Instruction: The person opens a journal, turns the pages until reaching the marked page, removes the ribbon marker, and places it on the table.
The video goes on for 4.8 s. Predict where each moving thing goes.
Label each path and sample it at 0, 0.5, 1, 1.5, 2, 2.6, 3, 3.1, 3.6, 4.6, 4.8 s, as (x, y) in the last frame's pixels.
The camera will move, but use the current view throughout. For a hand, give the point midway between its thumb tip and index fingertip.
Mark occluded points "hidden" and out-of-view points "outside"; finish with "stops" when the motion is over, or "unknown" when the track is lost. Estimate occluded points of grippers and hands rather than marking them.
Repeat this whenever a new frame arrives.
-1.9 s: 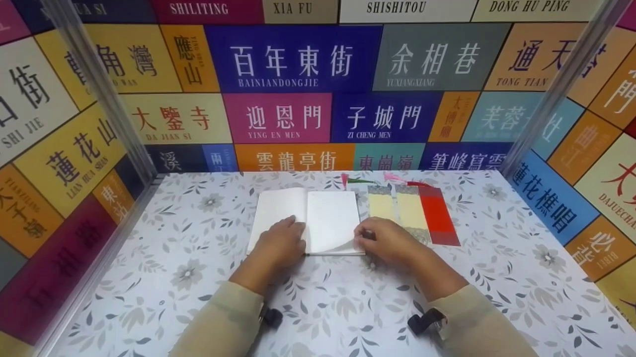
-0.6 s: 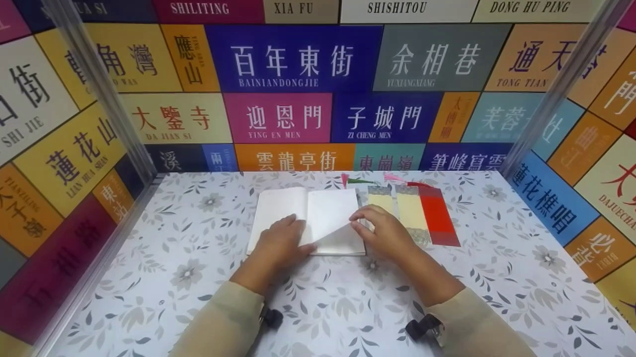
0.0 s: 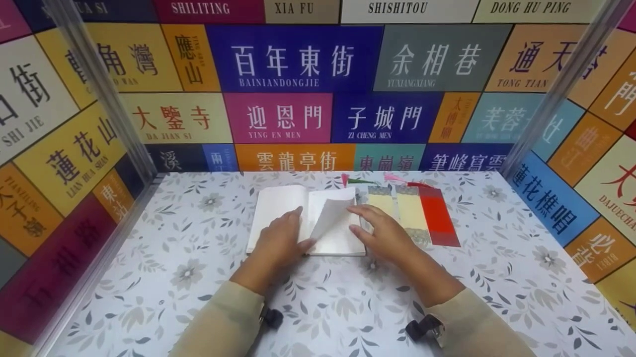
left hand: (313, 219) (305, 202) (305, 202) (309, 216) (311, 223) (309, 225) (309, 225) (309, 225) (312, 225) stops
right hand: (354, 213) (351, 224) (350, 230) (351, 237) (353, 240) (355, 245) (358, 245) (359, 244) (359, 234) (357, 220) (357, 220)

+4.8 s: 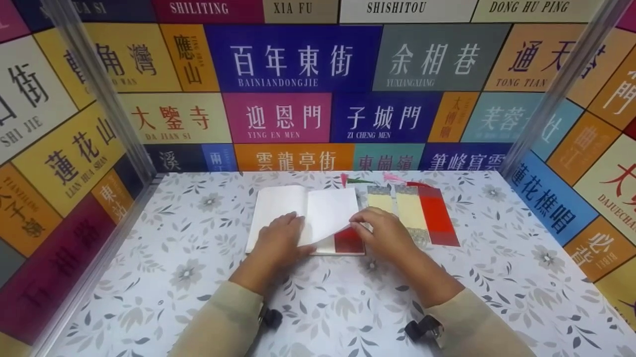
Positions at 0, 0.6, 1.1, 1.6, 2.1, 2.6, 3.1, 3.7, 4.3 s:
red bookmark with tassel: (348, 239) (348, 239) (348, 239) (348, 239) (348, 239) (348, 239) (348, 239) (331, 226) (335, 222)
left hand: (315, 227) (314, 223) (309, 208) (303, 204) (303, 209) (309, 219) (311, 225) (313, 228) unknown
right hand: (356, 220) (355, 216) (352, 225) (352, 228) (352, 230) (356, 224) (352, 215) (340, 219) (348, 217)

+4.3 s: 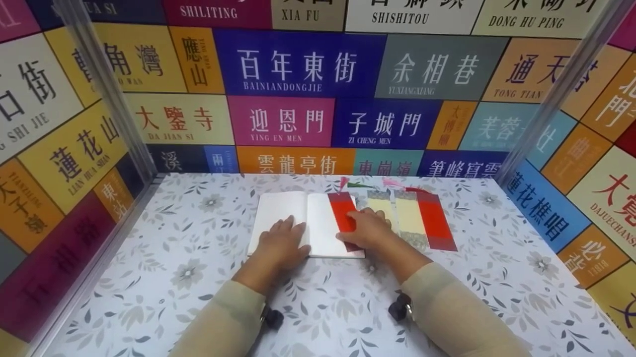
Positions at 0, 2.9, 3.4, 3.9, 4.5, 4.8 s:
red bookmark with tassel: (345, 221) (466, 219) (462, 223) stops
right hand: (349, 220) (486, 210) (483, 208) unknown

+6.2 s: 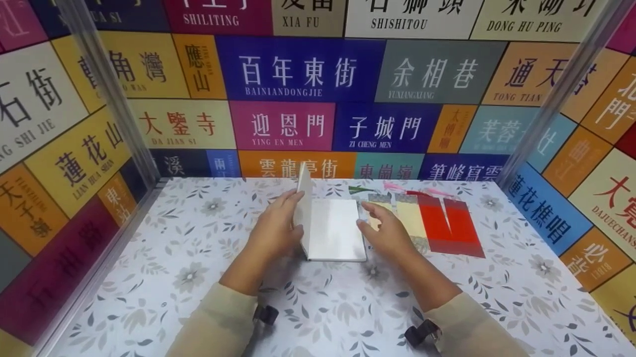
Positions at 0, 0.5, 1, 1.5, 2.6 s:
left hand: (308, 204) (320, 205) (326, 210) (330, 210) (328, 241)
right hand: (365, 207) (349, 204) (331, 211) (333, 211) (359, 227)

